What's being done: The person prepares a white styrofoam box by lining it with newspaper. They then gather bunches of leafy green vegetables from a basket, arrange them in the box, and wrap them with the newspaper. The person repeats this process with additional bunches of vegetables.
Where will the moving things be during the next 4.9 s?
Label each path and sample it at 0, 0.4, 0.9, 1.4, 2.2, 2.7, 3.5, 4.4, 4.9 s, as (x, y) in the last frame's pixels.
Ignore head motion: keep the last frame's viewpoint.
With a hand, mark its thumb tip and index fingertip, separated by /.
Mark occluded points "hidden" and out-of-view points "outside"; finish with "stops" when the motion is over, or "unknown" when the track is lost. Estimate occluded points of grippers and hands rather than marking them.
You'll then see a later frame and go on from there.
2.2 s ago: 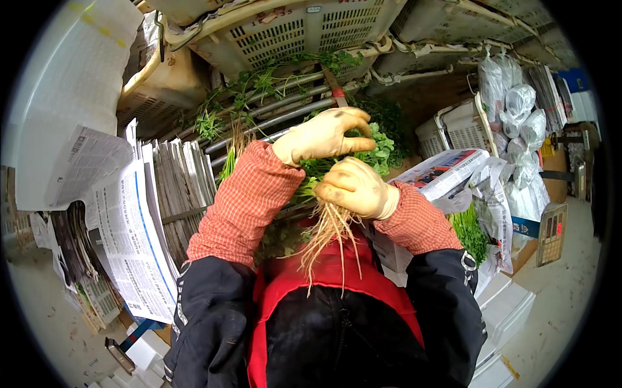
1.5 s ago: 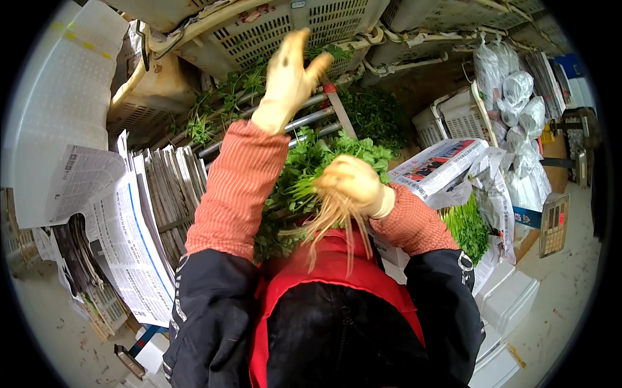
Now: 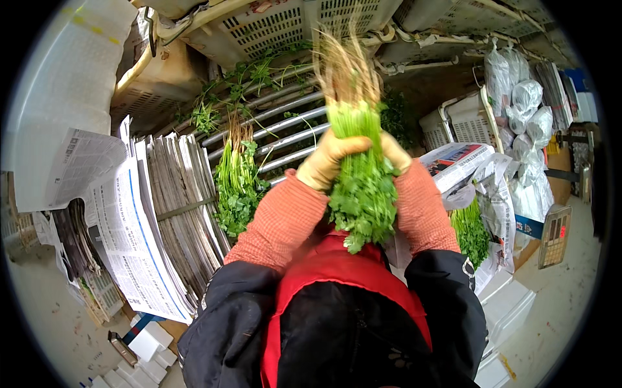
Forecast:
bunch of cilantro with roots: (358, 145) (252, 120) (271, 126) (324, 145) (359, 154) (377, 163) (322, 181) (346, 167) (346, 169)
left hand: (365, 140)/(373, 126) (203, 99)/(222, 83) (246, 112)/(267, 90) (340, 137)/(340, 112) (384, 161)/(389, 135) (379, 167)/(395, 150) (306, 156)/(349, 155) (344, 156)/(359, 141) (349, 156)/(355, 143)
right hand: (367, 123)/(343, 127) (352, 170)/(342, 178) (355, 119)/(351, 95) (329, 128)/(348, 85) (408, 179)/(414, 125) (424, 147)/(409, 120) (334, 118)/(328, 116) (375, 127)/(366, 123) (363, 121)/(362, 118)

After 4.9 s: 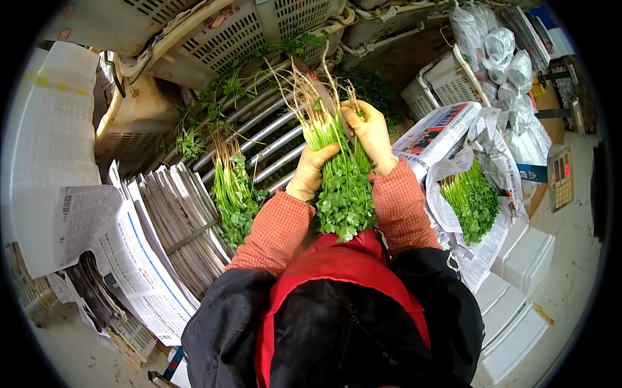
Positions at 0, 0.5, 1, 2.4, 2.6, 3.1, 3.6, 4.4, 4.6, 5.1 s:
bunch of cilantro with roots: (338, 160) (346, 160) (346, 161) (355, 168) (355, 167) (349, 167) (346, 168) (351, 169) stops
left hand: (338, 147)/(342, 132) (343, 146)/(346, 131) (350, 151)/(344, 140) (339, 144)/(336, 135) (337, 142)/(332, 136) (339, 145)/(338, 135) (330, 142)/(331, 134) (338, 146)/(332, 134) (335, 151)/(333, 144) (328, 146)/(329, 141)
right hand: (343, 108)/(342, 106) (348, 118)/(344, 108) (341, 125)/(338, 113) (356, 140)/(348, 123) (353, 140)/(345, 123) (342, 143)/(336, 128) (339, 139)/(333, 133) (358, 135)/(354, 130) (362, 133)/(356, 126) (348, 136)/(343, 130)

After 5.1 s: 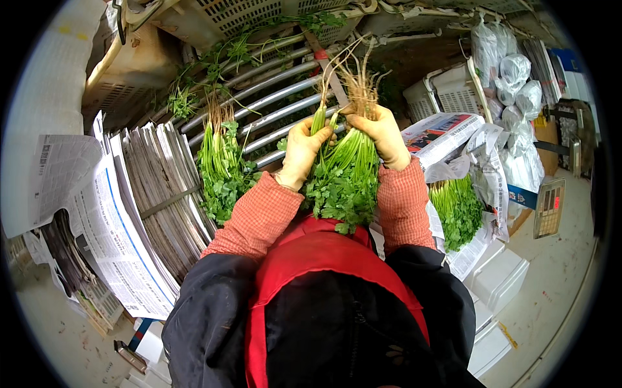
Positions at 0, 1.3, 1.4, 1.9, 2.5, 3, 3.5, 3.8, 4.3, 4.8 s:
bunch of cilantro with roots: (351, 155) (343, 158) (343, 158) (345, 152) (356, 153) (409, 99) (421, 107) (426, 91) (402, 73) (414, 84)
left hand: (329, 126)/(330, 122) (326, 128)/(332, 134) (327, 128)/(332, 134) (327, 126)/(326, 118) (340, 139)/(341, 123) (316, 117)/(314, 95) (381, 112)/(392, 102) (367, 56)/(392, 41) (313, 44)/(327, 31) (294, 47)/(287, 37)
right hand: (352, 119)/(347, 112) (345, 124)/(338, 113) (344, 124)/(338, 115) (347, 111)/(343, 107) (360, 110)/(357, 106) (467, 80)/(463, 77) (458, 98)/(458, 91) (482, 100)/(471, 92) (450, 73)/(455, 68) (443, 57)/(445, 54)

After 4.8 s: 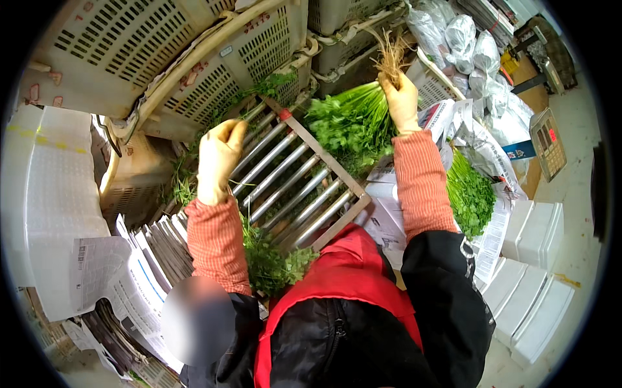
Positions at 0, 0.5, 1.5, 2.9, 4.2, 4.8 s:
bunch of cilantro with roots: (364, 109) (352, 167) (364, 201) (333, 191) (461, 172) (469, 173)
left hand: (251, 125)/(245, 117) (369, 168)/(363, 143) (377, 192)/(375, 179) (342, 183)/(334, 170) (375, 245)/(370, 238) (377, 245)/(373, 237)
right hand: (377, 71)/(380, 66) (351, 115)/(349, 112) (366, 137)/(357, 141) (356, 170)/(358, 141) (458, 171)/(464, 155) (472, 177)/(482, 167)

